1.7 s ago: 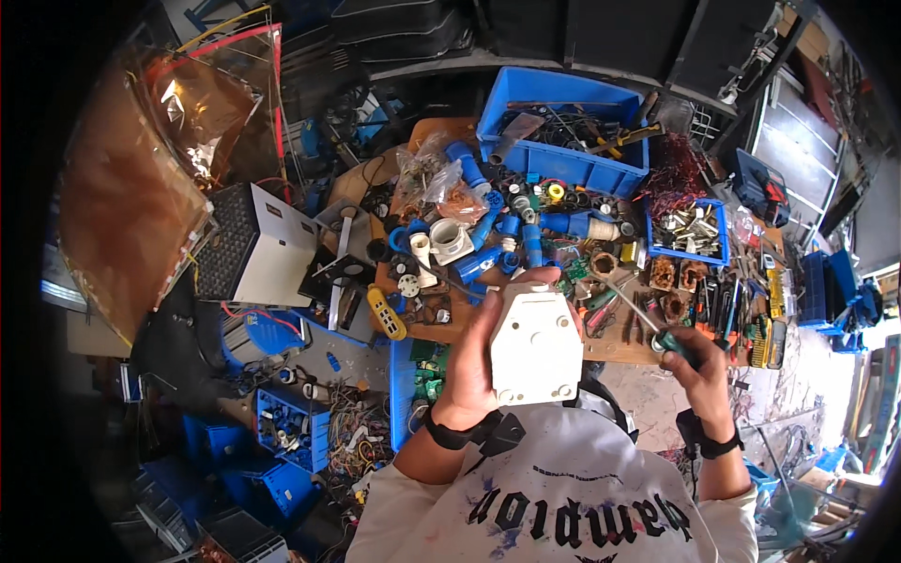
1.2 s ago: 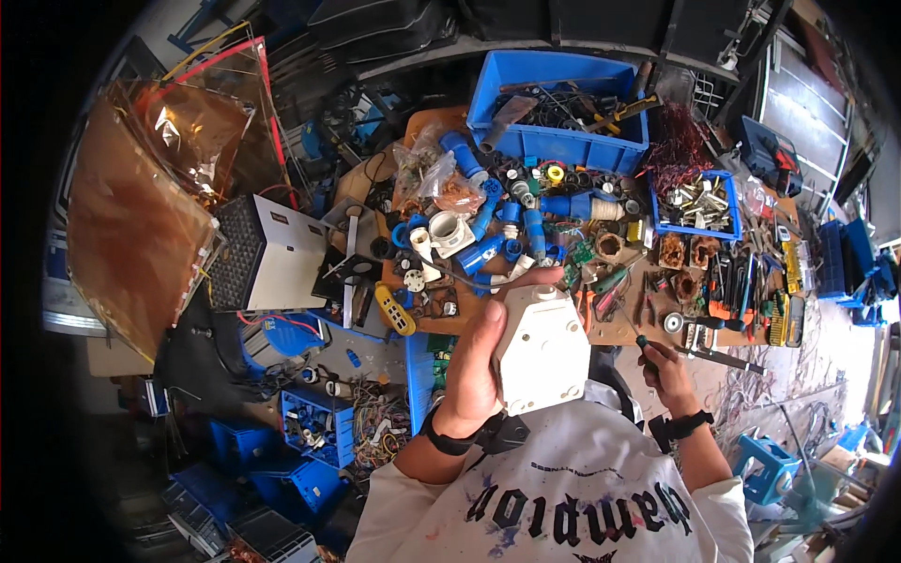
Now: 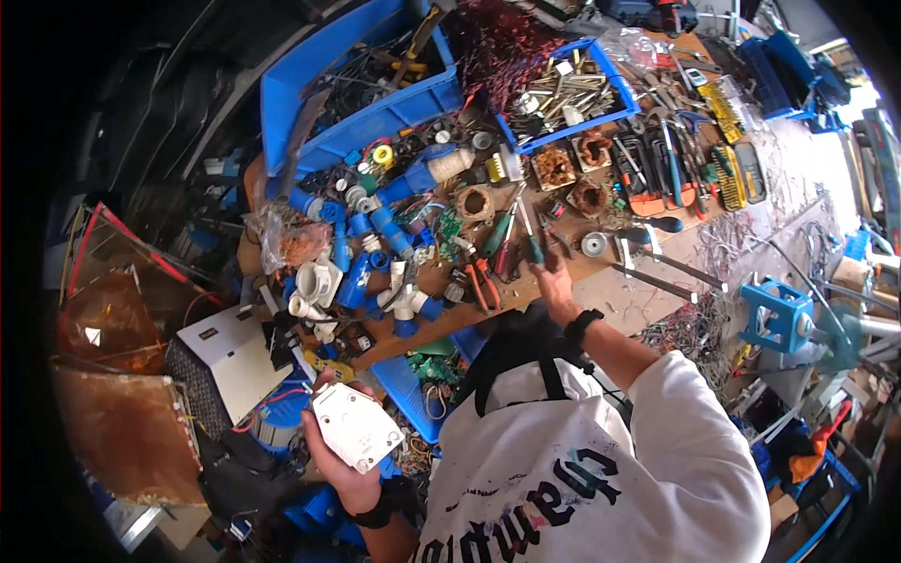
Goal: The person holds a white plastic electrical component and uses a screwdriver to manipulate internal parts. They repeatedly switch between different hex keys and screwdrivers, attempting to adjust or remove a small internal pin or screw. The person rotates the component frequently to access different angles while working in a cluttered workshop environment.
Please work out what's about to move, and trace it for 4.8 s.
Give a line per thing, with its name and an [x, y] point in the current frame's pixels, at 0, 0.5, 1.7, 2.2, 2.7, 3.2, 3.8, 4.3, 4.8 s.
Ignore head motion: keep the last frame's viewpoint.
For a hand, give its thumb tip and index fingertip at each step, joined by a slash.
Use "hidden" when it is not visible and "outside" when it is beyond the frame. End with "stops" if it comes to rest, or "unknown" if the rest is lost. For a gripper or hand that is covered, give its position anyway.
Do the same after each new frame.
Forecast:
white plastic electrical socket housing: [356, 426] [415, 330] [536, 403] [543, 419] [545, 417] [547, 406] [542, 406] [544, 392] [544, 388]
left hand: [298, 411]/[326, 370] [367, 309]/[400, 280] [506, 393]/[501, 372] [511, 417]/[506, 395] [515, 415]/[503, 396] [514, 402]/[508, 378] [512, 399]/[500, 381] [517, 384]/[505, 365] [514, 377]/[506, 357]
right hand: [529, 264]/[541, 249] [725, 350]/[722, 327] [643, 195]/[640, 191] [640, 191]/[630, 188] [637, 188]/[635, 189] [641, 190]/[634, 191] [638, 191]/[631, 190] [681, 177]/[683, 176] [675, 192]/[682, 192]

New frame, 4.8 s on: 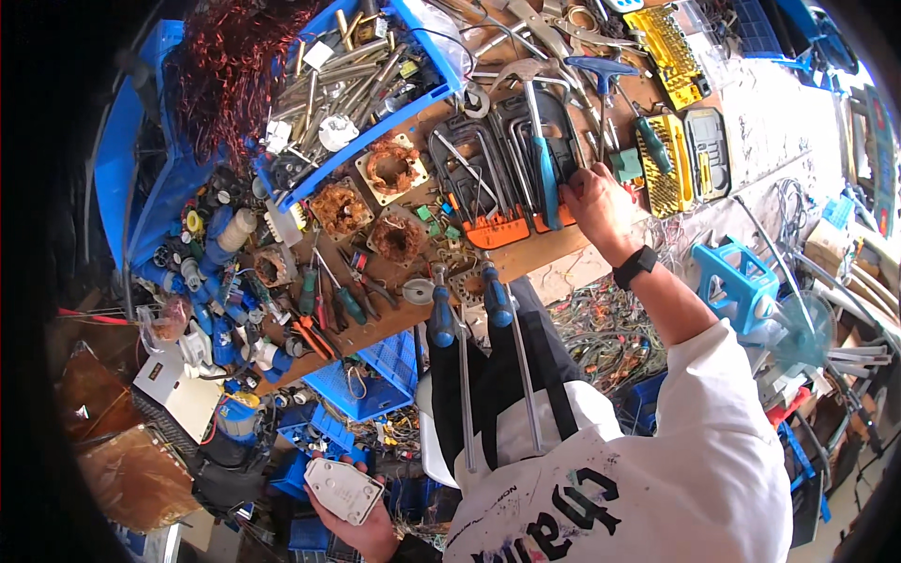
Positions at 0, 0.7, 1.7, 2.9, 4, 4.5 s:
white plastic electrical socket housing: [343, 490] [341, 497] outside outside outside outside
left hand: [307, 491]/[311, 457] [304, 498]/[309, 463] outside outside outside outside
right hand: [565, 190]/[577, 188] [569, 203]/[579, 183] outside outside unknown

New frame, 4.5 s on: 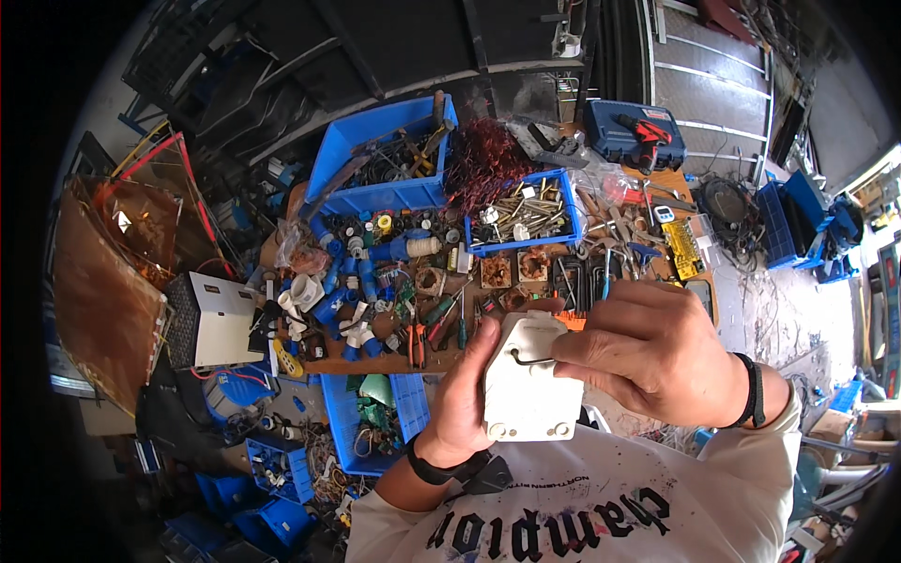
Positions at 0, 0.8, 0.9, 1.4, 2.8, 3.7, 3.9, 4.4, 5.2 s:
white plastic electrical socket housing: [532, 380] [534, 397] [535, 397] [530, 401] [519, 398] [515, 390] [525, 389] [526, 397] [517, 389]
small black hex key: [539, 362] [547, 365] [548, 371] [537, 392] [551, 390] [513, 375] [563, 370] [529, 388] [501, 386]
left hand: [476, 315]/[551, 303] [479, 337]/[552, 316] [480, 338]/[552, 315] [479, 341]/[550, 313] [468, 349]/[529, 310] [471, 340]/[527, 304] [467, 331]/[530, 304] [467, 332]/[537, 312] [465, 331]/[535, 313]
right hand: [573, 374]/[576, 353] [580, 362]/[557, 352] [579, 366]/[557, 358] [558, 389]/[550, 386] [547, 389]/[553, 392] [543, 378]/[532, 381] [568, 371]/[561, 359] [553, 400]/[553, 379] [535, 387]/[511, 394]

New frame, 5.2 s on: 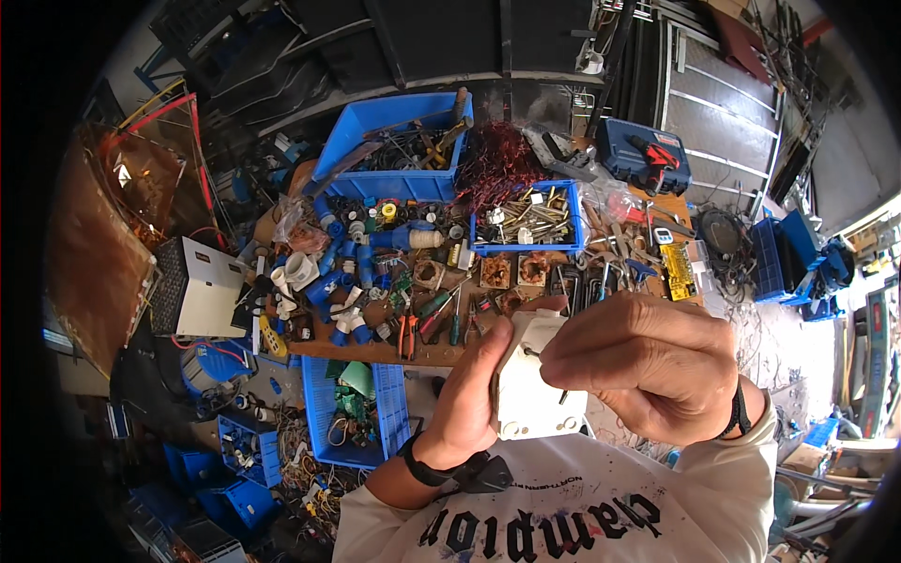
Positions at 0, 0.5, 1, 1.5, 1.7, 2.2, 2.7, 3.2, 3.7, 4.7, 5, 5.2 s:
white plastic electrical socket housing: [535, 377] [533, 380] [531, 380] [538, 385] [532, 372] [354, 400] [387, 397] [379, 398] [383, 384] [389, 388] [400, 382] [408, 375]
small black hex key: [545, 362] [538, 364] [549, 375] [561, 376] [595, 356] [635, 329] hidden hidden hidden hidden hidden hidden
black hex key: hidden hidden hidden hidden hidden hidden hidden hidden hidden [617, 303] [631, 303] [645, 315]
left hand: [491, 314]/[556, 305] [494, 315]/[557, 305] [482, 314]/[546, 297] [493, 320]/[556, 302] [483, 316]/[536, 303] [332, 378]/[348, 368] [372, 366]/[386, 367] [365, 366]/[373, 365] [371, 351]/[381, 353] [375, 356]/[387, 356] [389, 351]/[397, 352] [397, 341]/[405, 343]
right hand: [575, 365]/[558, 368] [558, 376]/[551, 373] [549, 401]/[569, 375] [555, 400]/[581, 378] [594, 366]/[616, 344] [641, 317]/[640, 317] [610, 321]/[617, 321] [604, 317]/[608, 314] [604, 310]/[606, 305] [618, 297]/[620, 297] [652, 300]/[647, 301] [660, 308]/[653, 310]

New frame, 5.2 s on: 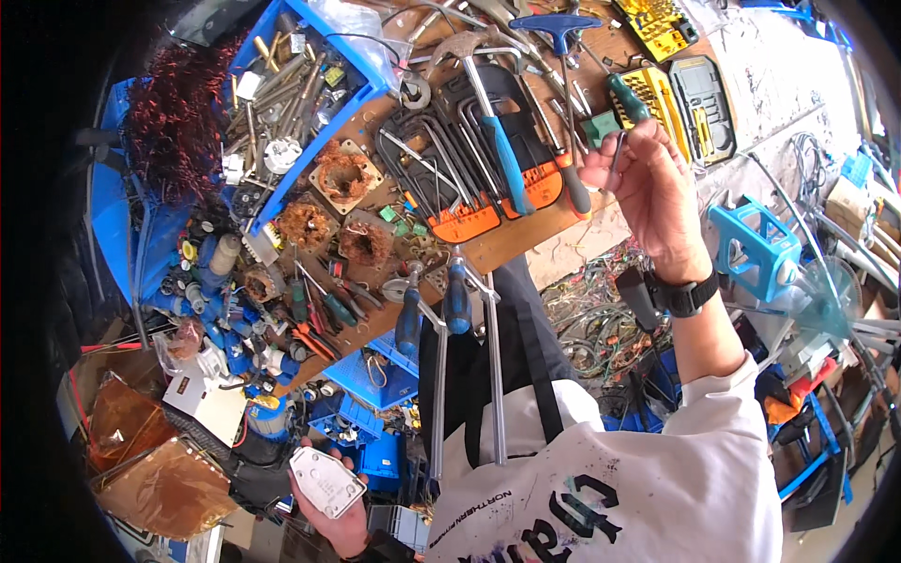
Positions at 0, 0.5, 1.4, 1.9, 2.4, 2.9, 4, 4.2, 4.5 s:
white plastic electrical socket housing: [327, 481] [314, 496] outside outside outside outside outside stops
black hex key: [614, 160] [590, 272] hidden hidden hidden hidden hidden hidden hidden
left hand: [289, 474]/[299, 440] [262, 488]/[277, 443] outside outside outside outside outside stops
right hand: [648, 134]/[632, 140] [640, 212]/[621, 219] unknown

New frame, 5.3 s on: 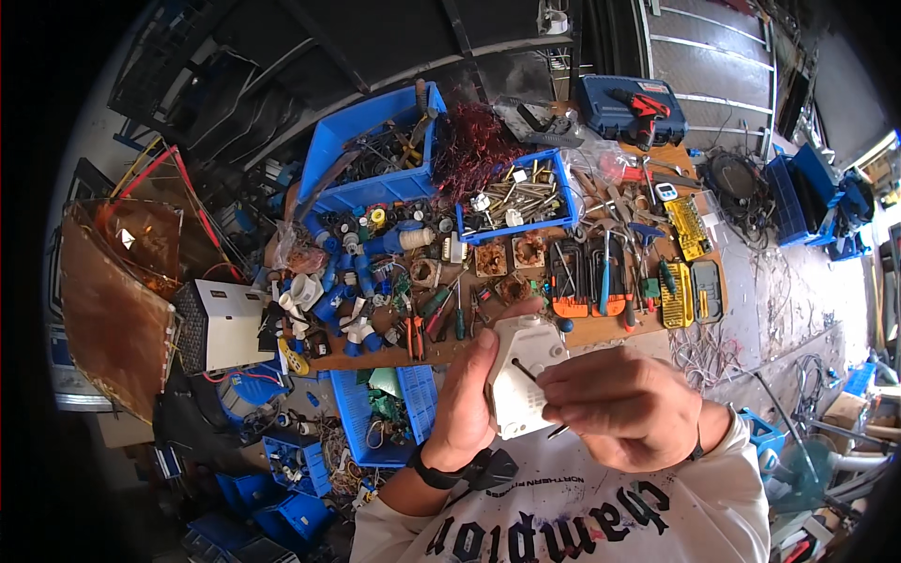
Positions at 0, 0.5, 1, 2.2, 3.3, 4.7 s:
white plastic electrical socket housing: [525, 377] [527, 374] [469, 366] [415, 418] [422, 412] [419, 428]
black hex key: [536, 380] [523, 367] hidden hidden hidden hidden
left hand: [477, 326]/[534, 302] [488, 329]/[539, 305] [424, 328]/[464, 312] [391, 398]/[407, 391] [399, 395]/[416, 387] [396, 412]/[409, 406]
right hand: [565, 401]/[566, 407] [555, 411]/[545, 417] [656, 298]/[657, 290] [603, 291]/[605, 282] [614, 287]/[618, 291] [572, 299]/[576, 299]

